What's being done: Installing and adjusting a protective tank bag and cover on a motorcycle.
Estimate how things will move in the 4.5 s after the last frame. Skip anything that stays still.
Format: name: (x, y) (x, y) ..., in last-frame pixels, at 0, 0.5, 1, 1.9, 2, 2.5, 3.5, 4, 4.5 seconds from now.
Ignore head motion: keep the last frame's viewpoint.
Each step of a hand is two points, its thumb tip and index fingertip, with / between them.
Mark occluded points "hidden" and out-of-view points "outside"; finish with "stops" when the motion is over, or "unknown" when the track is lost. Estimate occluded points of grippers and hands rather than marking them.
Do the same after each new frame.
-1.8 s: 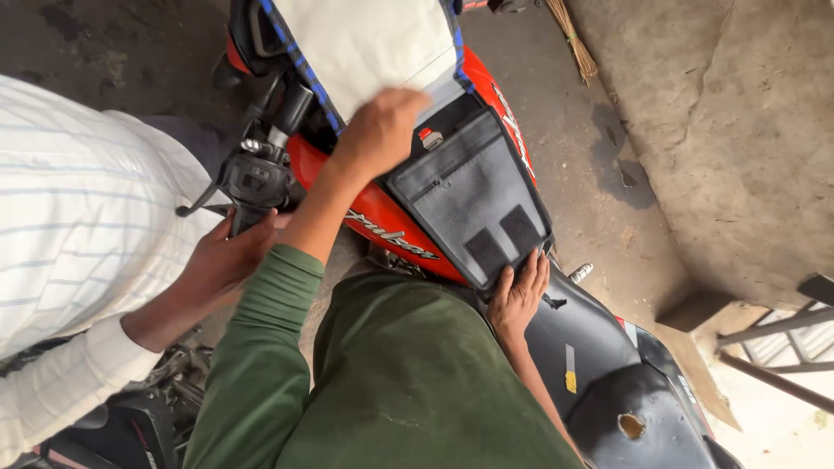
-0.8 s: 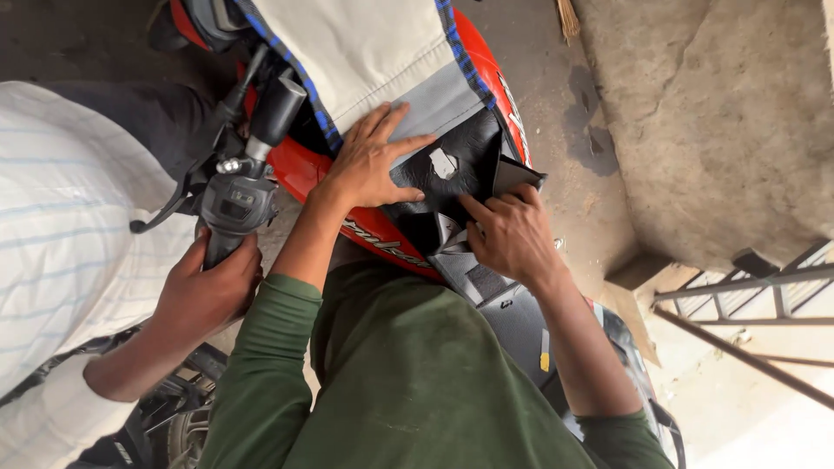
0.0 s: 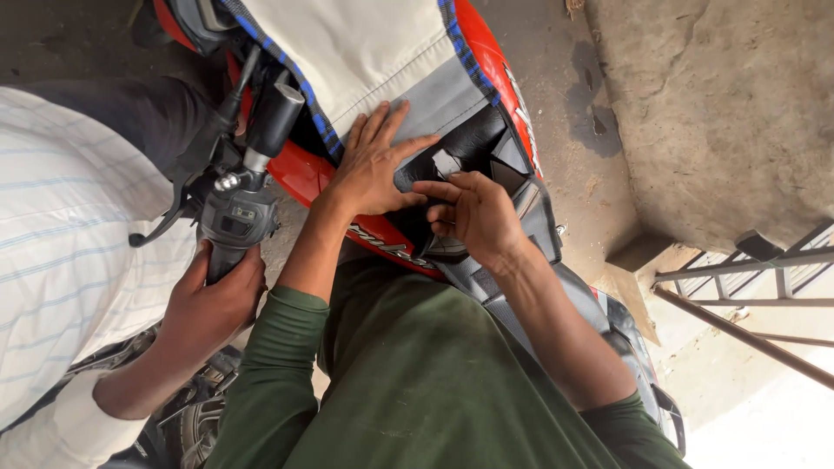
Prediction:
black tank bag with blue-trimmed flap: (427, 124) (430, 127) (434, 127) (432, 127) (440, 131) (470, 165) (446, 176) (432, 143) (430, 136)
motorcycle key with ring: hidden hidden hidden hidden hidden (349, 23) (365, 9) (613, 151) (466, 167)
left hand: (420, 205)/(436, 138) (423, 204)/(440, 140) (446, 168)/(437, 143) outside outside (513, 245)/(526, 234) (457, 206)/(449, 206) (442, 149)/(457, 132) (434, 191)/(437, 129)
right hand: (457, 173)/(430, 186) (483, 146)/(454, 144) (454, 134)/(449, 132) (472, 218)/(471, 206) (482, 211)/(481, 200) (545, 201)/(546, 193) (374, 3)/outside (622, 176)/(612, 171) (472, 168)/(484, 175)

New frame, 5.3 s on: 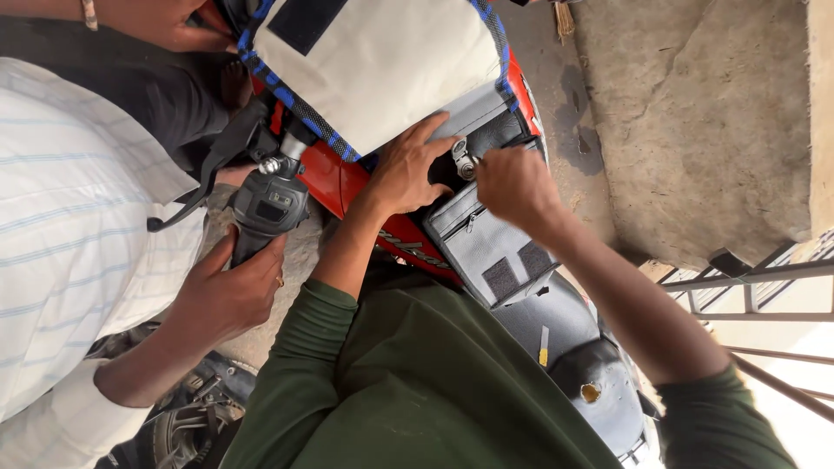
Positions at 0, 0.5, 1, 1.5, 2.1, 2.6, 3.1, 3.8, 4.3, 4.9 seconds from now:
motorcycle key with ring: (477, 163) (481, 163) (473, 162) (469, 168) (487, 167) (506, 166) (481, 165) (470, 177) (466, 165) (482, 181)
right hand: (477, 164)/(493, 183) (486, 163)/(495, 182) (469, 162)/(493, 184) (471, 160)/(493, 188) (493, 143)/(497, 156) (540, 165)/(489, 177) (479, 179)/(482, 161) (463, 182)/(470, 175) (502, 173)/(490, 160) (471, 201)/(497, 197)

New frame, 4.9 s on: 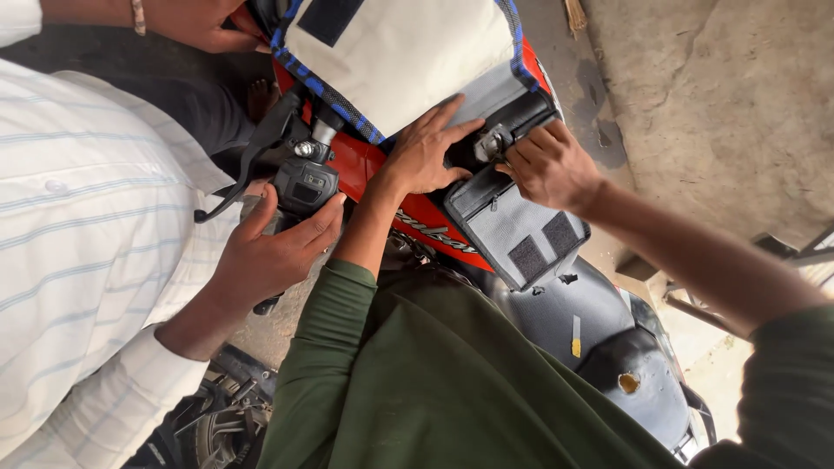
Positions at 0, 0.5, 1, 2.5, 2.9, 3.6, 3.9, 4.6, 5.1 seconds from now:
motorcycle key with ring: (503, 154) (508, 176) stops
silver fuel cap: (491, 145) (482, 150) (481, 152) (494, 166) (496, 159) (496, 159) (496, 159) (509, 173) (494, 156)
left hand: (468, 178)/(480, 117) (450, 184)/(482, 114) (452, 183)/(478, 115) (466, 218)/(462, 125) (481, 191)/(458, 122) (462, 171)/(453, 97) (455, 179)/(460, 111) (465, 180)/(473, 119) (468, 184)/(477, 119)
right hand: (494, 169)/(520, 163) (508, 165)/(523, 145) (504, 113)/(523, 110) (517, 185)/(511, 171) (524, 132)/(545, 87) (510, 148)/(541, 117) (521, 137)/(554, 107) (539, 194)/(517, 150) (524, 152)/(512, 132)

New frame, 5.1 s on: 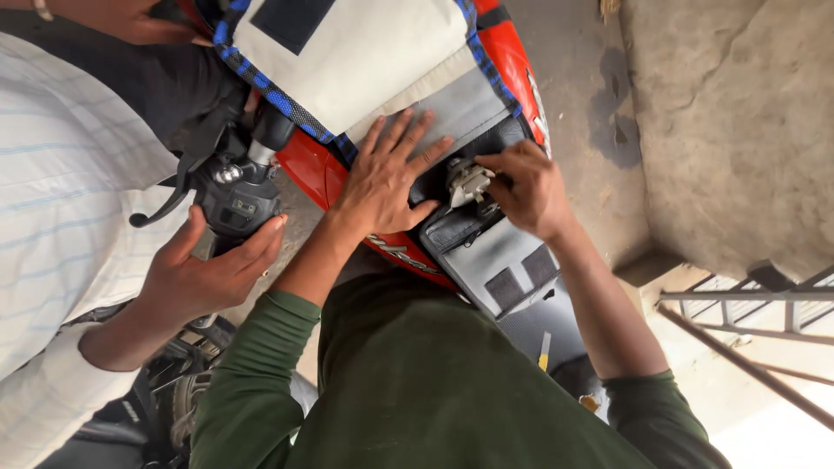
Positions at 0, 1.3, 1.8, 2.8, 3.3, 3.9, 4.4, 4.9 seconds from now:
black tank bag with blue-trimmed flap: (437, 137) (442, 149) (437, 151) (428, 144) (429, 142) (435, 143) (444, 155) (445, 154)
motorcycle key with ring: (485, 198) (454, 166) (454, 166) (454, 166) (454, 166) hidden hidden hidden
silver fuel cap: (468, 182) (455, 175) (457, 186) (447, 184) (451, 184) (462, 195) (490, 223) (488, 233)
left hand: (434, 209)/(451, 140) (431, 199)/(427, 167) (450, 188)/(423, 176) (432, 177)/(406, 137) (424, 202)/(422, 163) (421, 202)/(424, 148) (434, 209)/(438, 149) (444, 225)/(468, 157)
right hand: (499, 186)/(487, 162) (495, 209)/(500, 195) (495, 192)/(488, 190) (480, 181)/(511, 129) (475, 174)/(518, 111) (482, 164)/(464, 129) (508, 221)/(490, 195) (518, 232)/(501, 209)

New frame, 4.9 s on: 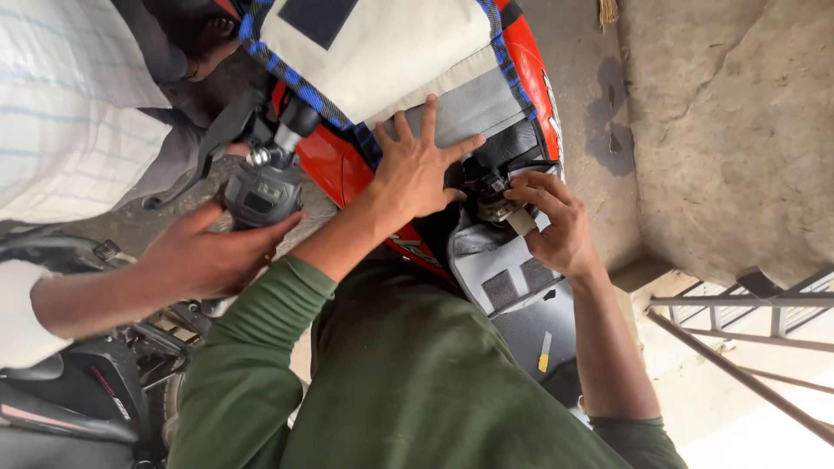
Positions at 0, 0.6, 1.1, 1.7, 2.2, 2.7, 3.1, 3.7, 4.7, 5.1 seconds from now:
black tank bag with blue-trimmed flap: (456, 133) (454, 136) (458, 132) (463, 138) (472, 141) (475, 174) (473, 172) (465, 159) (475, 145) (467, 152)
silver fuel cap: (500, 205) (501, 201) (508, 176) (509, 166) (519, 186) (511, 219) stops
left hand: (448, 206)/(478, 138) (462, 207)/(483, 138) (455, 207)/(481, 137) (456, 208)/(484, 140) (444, 204)/(409, 144) (448, 204)/(441, 204) (456, 215)/(461, 204) (437, 196)/(439, 187) (424, 182)/(452, 173) (412, 171)/(448, 169)
right hand: (522, 217)/(509, 191) (538, 220)/(516, 201) (498, 228)/(510, 195) (490, 205)/(496, 163) (520, 192)/(522, 175) (520, 192)/(525, 188) (536, 164)/(558, 144) (520, 170)/(523, 163) (521, 169)/(526, 149) (502, 157)/(511, 150)

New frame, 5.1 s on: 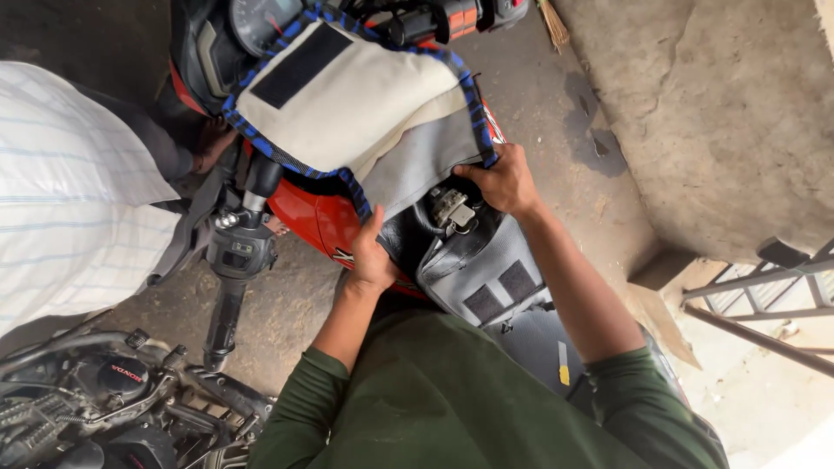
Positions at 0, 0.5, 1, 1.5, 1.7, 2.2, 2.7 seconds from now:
black tank bag with blue-trimmed flap: (424, 176) (433, 188) (438, 192) (459, 204) (462, 205) (467, 208) (462, 219)
left hand: (378, 207)/(412, 196) (386, 228)/(415, 212) (395, 251)/(411, 227) (426, 275)/(439, 253) (415, 254)/(417, 235) (441, 263)/(446, 231) (438, 274)/(444, 261)
right hand: (457, 171)/(464, 163) (477, 184)/(482, 180) (474, 200)/(476, 188) (488, 223)/(489, 203) (492, 222)/(497, 204) (499, 207)/(505, 179) (544, 200)/(521, 177)

